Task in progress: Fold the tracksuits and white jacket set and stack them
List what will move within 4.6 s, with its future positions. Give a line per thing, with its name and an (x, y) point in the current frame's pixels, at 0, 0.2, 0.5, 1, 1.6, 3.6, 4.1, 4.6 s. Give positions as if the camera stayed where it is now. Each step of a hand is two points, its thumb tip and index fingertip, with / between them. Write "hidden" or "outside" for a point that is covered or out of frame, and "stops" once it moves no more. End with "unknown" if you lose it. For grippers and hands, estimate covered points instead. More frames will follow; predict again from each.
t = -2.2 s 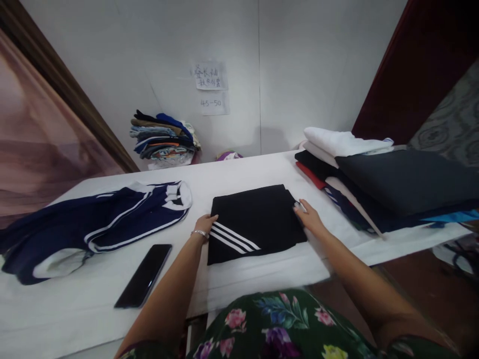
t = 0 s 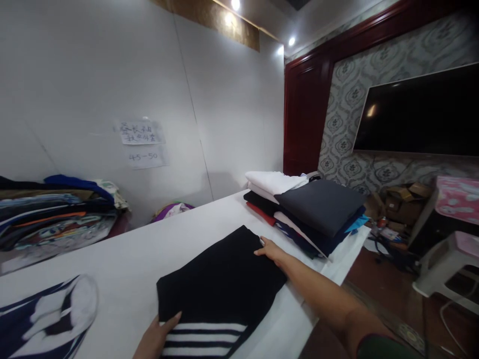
black tracksuit with white stripes: (221, 289) (221, 288) (220, 288) (219, 282) (237, 268) (321, 192) stops
right hand: (254, 253)/(254, 238) (254, 251)/(253, 244) (255, 257)/(251, 244) (257, 248)/(251, 231) (274, 228)/(266, 206) (307, 186)/(306, 183) unknown

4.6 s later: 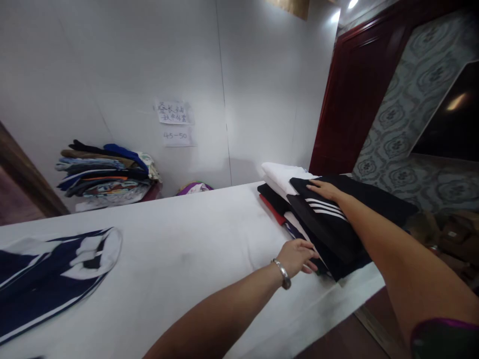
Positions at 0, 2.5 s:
navy track jacket with white trim: (49, 274) outside
left hand: (322, 250)/(318, 244) (41, 236)/(36, 234)
right hand: (305, 187)/(307, 183) (218, 307)/(207, 293)

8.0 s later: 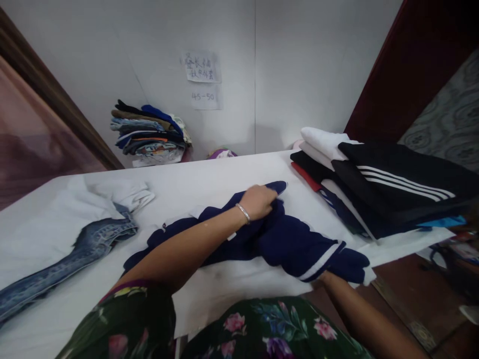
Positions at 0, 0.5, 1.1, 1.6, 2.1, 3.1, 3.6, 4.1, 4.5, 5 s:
navy track jacket with white trim: (258, 234) (254, 233) (250, 232) (250, 231) (264, 202) (250, 203) (249, 205) (250, 202) (235, 203) (239, 202)

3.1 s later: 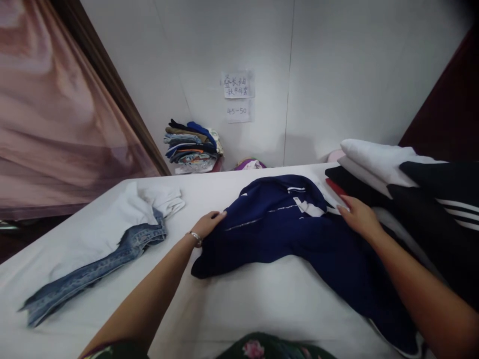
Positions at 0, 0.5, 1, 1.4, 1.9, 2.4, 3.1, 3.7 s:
navy track jacket with white trim: (273, 224) (272, 227) (273, 226) (256, 222) (262, 222) (263, 235) (253, 263) (250, 252)
left hand: (224, 213)/(220, 214) (224, 221)/(217, 220) (219, 221)/(215, 225) (174, 199)/(166, 198) (220, 242)/(224, 222) (202, 245)/(208, 240) (150, 343)/(177, 311) (179, 331)/(192, 305)
right hand: (336, 207)/(337, 197) (314, 198)/(316, 198) (338, 126)/(321, 139) (242, 142)/(247, 138) (283, 279)/(270, 257) (328, 298)/(315, 285) (379, 322)/(366, 297) (394, 278)/(413, 267)

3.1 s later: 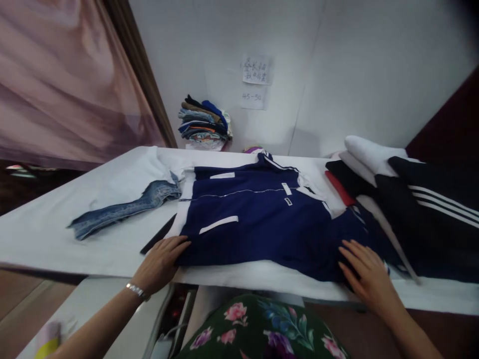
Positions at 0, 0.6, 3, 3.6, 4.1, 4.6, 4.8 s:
navy track jacket with white trim: (254, 217) (251, 214) (243, 196) (251, 196) (269, 210) (265, 211) (269, 210)
left hand: (171, 259)/(191, 244) (191, 258)/(202, 243) (179, 200)/(175, 202) (180, 208)/(175, 199) (186, 228)/(184, 216) (191, 201)/(188, 201) (200, 188)/(192, 189)
right hand: (343, 265)/(338, 249) (363, 245)/(380, 240) (322, 198)/(327, 193) (330, 200)/(333, 195) unknown

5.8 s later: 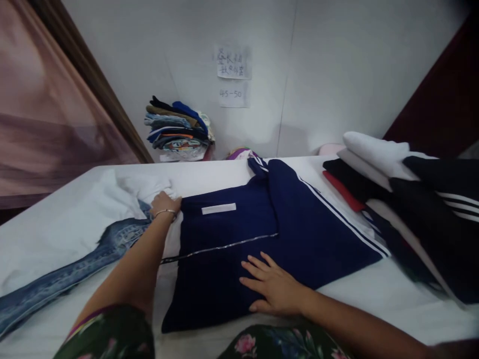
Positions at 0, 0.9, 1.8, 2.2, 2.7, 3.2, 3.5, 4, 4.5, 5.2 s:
navy track jacket with white trim: (262, 239) (265, 242) (278, 234) (266, 237) (258, 244) (257, 241) (258, 243) (262, 238) (259, 240) (263, 239)
left hand: (184, 196)/(168, 193) (254, 207)/(256, 198) (294, 173)/(296, 174) (275, 152)/(275, 148) (267, 219)/(259, 218) (237, 300)/(241, 280) (205, 254)/(204, 252) (201, 289)/(208, 285) (197, 288)/(207, 285) (235, 250)/(233, 233)
right hand: (252, 314)/(240, 280) (345, 246)/(341, 233) (343, 249)/(341, 234) (348, 247)/(341, 237) (342, 243)/(341, 229) (343, 245)/(341, 234) (341, 244)/(341, 236) (354, 245)/(349, 239) (359, 235)/(352, 231) (304, 234)/(301, 218)

